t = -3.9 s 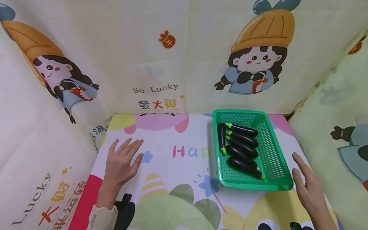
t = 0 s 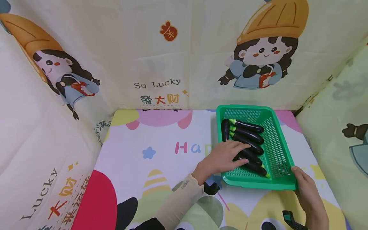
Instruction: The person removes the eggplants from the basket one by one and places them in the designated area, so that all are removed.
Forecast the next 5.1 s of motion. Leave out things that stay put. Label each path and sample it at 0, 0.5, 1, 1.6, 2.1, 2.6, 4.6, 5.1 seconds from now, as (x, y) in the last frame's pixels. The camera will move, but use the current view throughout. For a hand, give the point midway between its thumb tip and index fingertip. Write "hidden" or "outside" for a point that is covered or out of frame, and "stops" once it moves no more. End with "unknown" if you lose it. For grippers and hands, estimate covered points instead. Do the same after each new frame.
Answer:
dark purple eggplant: (252, 166) (252, 166) (252, 166) (254, 168) (254, 167) (254, 167) (257, 144) (249, 134)
left hand: (250, 155) (257, 161) (259, 167) (254, 166) (252, 166) (251, 167) (257, 147) (249, 137)

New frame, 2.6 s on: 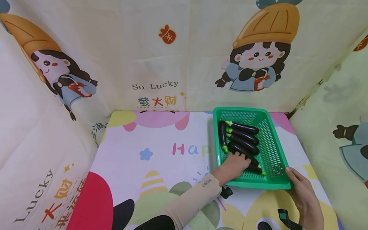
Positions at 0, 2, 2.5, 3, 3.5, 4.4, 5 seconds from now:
dark purple eggplant: (250, 167) (253, 143) (245, 134) (230, 128) (214, 128) (194, 128) (178, 128)
left hand: (247, 167) (252, 147) (245, 138) (231, 131) (215, 130) (193, 130) (177, 131)

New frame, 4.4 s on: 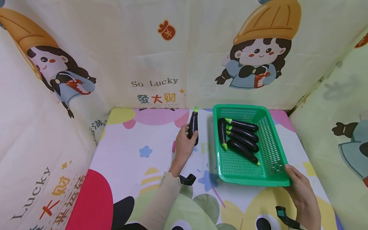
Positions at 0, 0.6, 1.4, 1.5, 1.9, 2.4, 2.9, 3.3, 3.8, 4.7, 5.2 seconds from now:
dark purple eggplant: (193, 126) (177, 126) (158, 129) (156, 129) (149, 129) (142, 130) (139, 130) (139, 130) (141, 131) stops
left hand: (193, 128) (177, 129) (154, 132) (152, 132) (144, 133) (137, 134) (134, 136) (134, 136) (136, 136) (138, 132) (148, 127)

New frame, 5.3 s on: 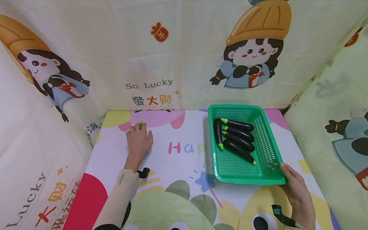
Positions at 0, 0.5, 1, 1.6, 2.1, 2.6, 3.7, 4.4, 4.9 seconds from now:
left hand: (145, 129) (157, 127) (170, 125) (184, 122) (197, 123) (210, 127) (242, 146) (248, 155) (245, 158)

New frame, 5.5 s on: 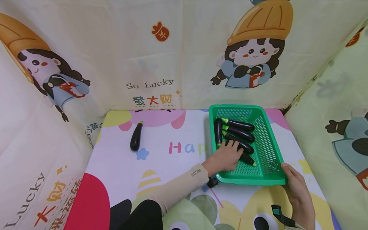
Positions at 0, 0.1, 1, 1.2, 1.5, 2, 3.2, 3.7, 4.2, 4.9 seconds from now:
dark purple eggplant: (240, 155) (240, 156) (237, 163) (237, 163) (237, 163) (238, 163) (247, 156) (245, 153) (231, 144) (214, 134)
left hand: (242, 156) (242, 156) (240, 162) (240, 164) (240, 162) (241, 161) (248, 157) (245, 152) (230, 144) (213, 135)

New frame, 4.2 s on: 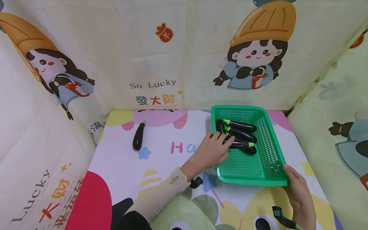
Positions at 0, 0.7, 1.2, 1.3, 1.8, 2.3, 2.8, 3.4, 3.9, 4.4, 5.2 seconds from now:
dark purple eggplant: (233, 144) (216, 134) (203, 133) (200, 132) (183, 128) (168, 128) (160, 128) (154, 130) (153, 132) stops
left hand: (232, 144) (215, 135) (202, 134) (199, 133) (181, 130) (167, 130) (158, 131) (152, 132) stops

